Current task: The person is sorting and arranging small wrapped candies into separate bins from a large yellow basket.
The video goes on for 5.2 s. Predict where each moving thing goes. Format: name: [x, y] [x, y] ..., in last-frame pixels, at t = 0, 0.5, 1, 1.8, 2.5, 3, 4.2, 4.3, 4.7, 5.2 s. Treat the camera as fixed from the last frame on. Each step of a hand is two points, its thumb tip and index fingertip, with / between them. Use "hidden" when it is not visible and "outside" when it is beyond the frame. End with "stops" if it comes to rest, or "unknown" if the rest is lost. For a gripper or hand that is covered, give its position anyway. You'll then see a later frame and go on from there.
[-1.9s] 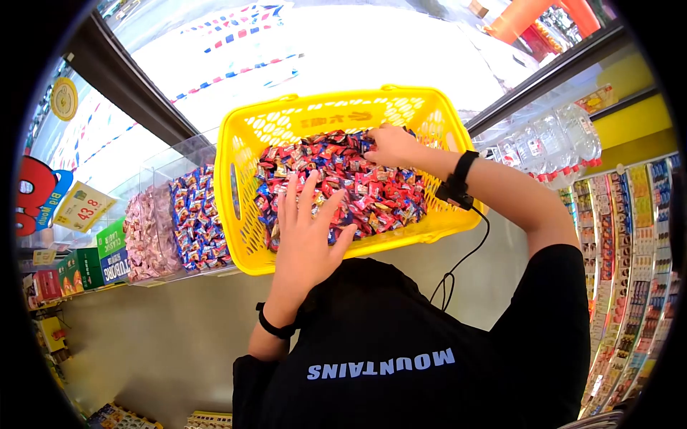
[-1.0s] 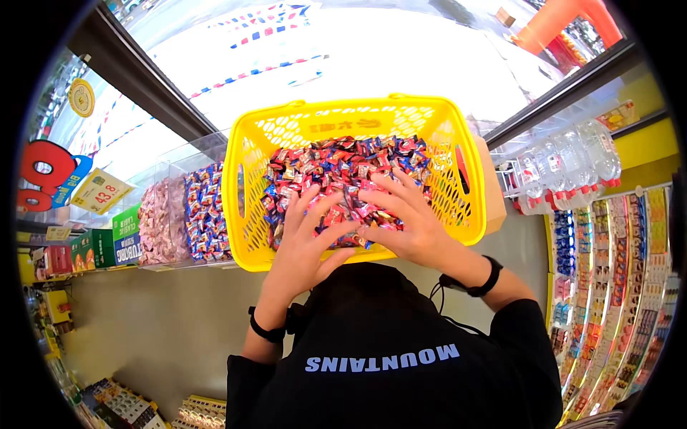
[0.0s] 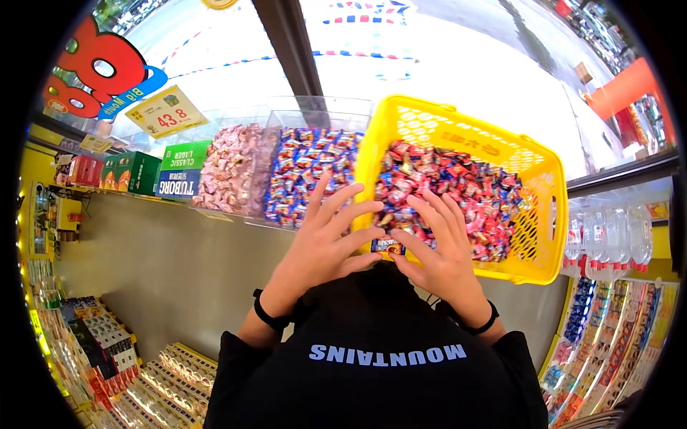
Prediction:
blue wrapped candy: [388, 247] [255, 200] hidden hidden hidden hidden hidden hidden hidden hidden
blue wrapped candy: hidden hidden hidden hidden hidden hidden [483, 173] [469, 199] [465, 224] [459, 257]
left hand: [371, 254]/[379, 234] [250, 203]/[246, 187] [250, 193]/[250, 165] [262, 202]/[262, 167] [415, 253]/[429, 222] [429, 244]/[432, 215] [432, 244]/[441, 209] [434, 245]/[443, 210] [439, 246]/[449, 230] [437, 259]/[460, 254]
right hand: [399, 252]/[401, 233] [265, 203]/[260, 188] [283, 173]/[284, 166] [284, 208]/[282, 189] [432, 277]/[440, 252] [466, 262]/[471, 245] [481, 226]/[479, 185] [469, 253]/[467, 211] [444, 279]/[447, 251] [466, 261]/[475, 243]

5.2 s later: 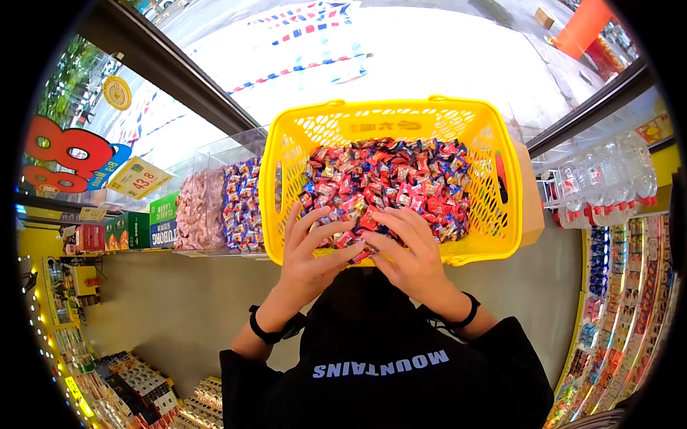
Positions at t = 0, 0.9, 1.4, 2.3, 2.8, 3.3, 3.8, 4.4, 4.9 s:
blue wrapped candy: [361, 252] [228, 269] [238, 229] hidden hidden hidden hidden hidden hidden
left hand: [345, 257]/[359, 248] [231, 275]/[226, 261] [236, 231]/[231, 223] [247, 211]/[264, 197] [261, 243]/[261, 202] [290, 234]/[295, 192] [397, 156]/[418, 119] [384, 173]/[387, 155] [407, 233]/[420, 199]
right hand: [374, 253]/[368, 234] [238, 273]/[231, 265] [258, 247]/[245, 235] [290, 236]/[283, 222] [294, 228]/[288, 212] [298, 245]/[289, 227] [445, 223]/[446, 205] [445, 223]/[448, 205] [439, 221]/[452, 197]

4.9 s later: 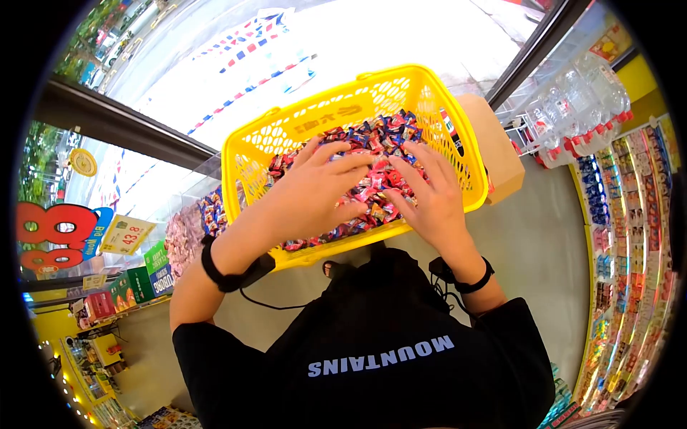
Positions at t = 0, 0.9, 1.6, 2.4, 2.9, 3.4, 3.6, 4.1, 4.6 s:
blue wrapped candy: hidden [230, 265] [194, 240] hidden hidden hidden hidden hidden hidden
left hand: [359, 210]/[363, 174] [224, 288]/[208, 263] [196, 245]/[191, 240] [222, 251]/[219, 244] [210, 267]/[206, 258] [216, 259]/[200, 239] [236, 254]/[220, 229] [292, 201]/[292, 160] [395, 136]/[401, 122]
right hand: [390, 190]/[394, 163] [242, 266]/[230, 261] [236, 248]/[220, 243] [238, 245]/[227, 238] [237, 245]/[228, 238] [235, 249]/[224, 239] [244, 253]/[229, 242] [384, 204]/[378, 182] [431, 175]/[428, 159]

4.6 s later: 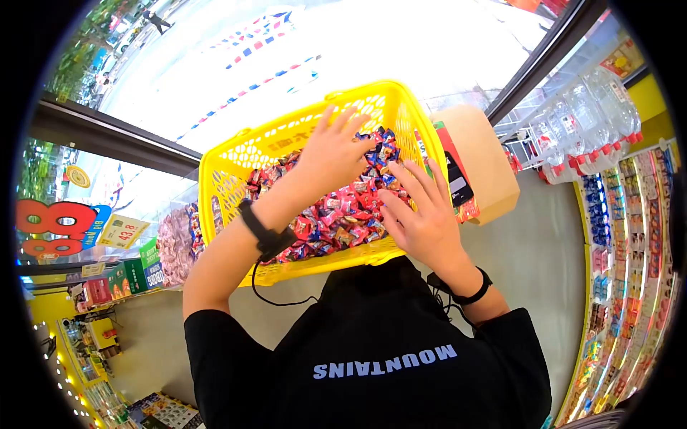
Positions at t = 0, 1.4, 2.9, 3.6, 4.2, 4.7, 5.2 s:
blue wrapped candy: hidden [362, 212] [203, 262] hidden hidden hidden hidden
left hand: [362, 160]/[369, 145] [368, 228]/[357, 209] [208, 264]/[203, 256] [213, 260]/[207, 248] [218, 260]/[213, 240] [276, 187]/[281, 163] [368, 165]/[371, 152]
right hand: [390, 209]/[384, 193] [380, 221]/[368, 200] [208, 269]/[197, 262] [212, 263]/[203, 256] [240, 264]/[234, 253] [355, 226]/[355, 212] [370, 223]/[373, 208]

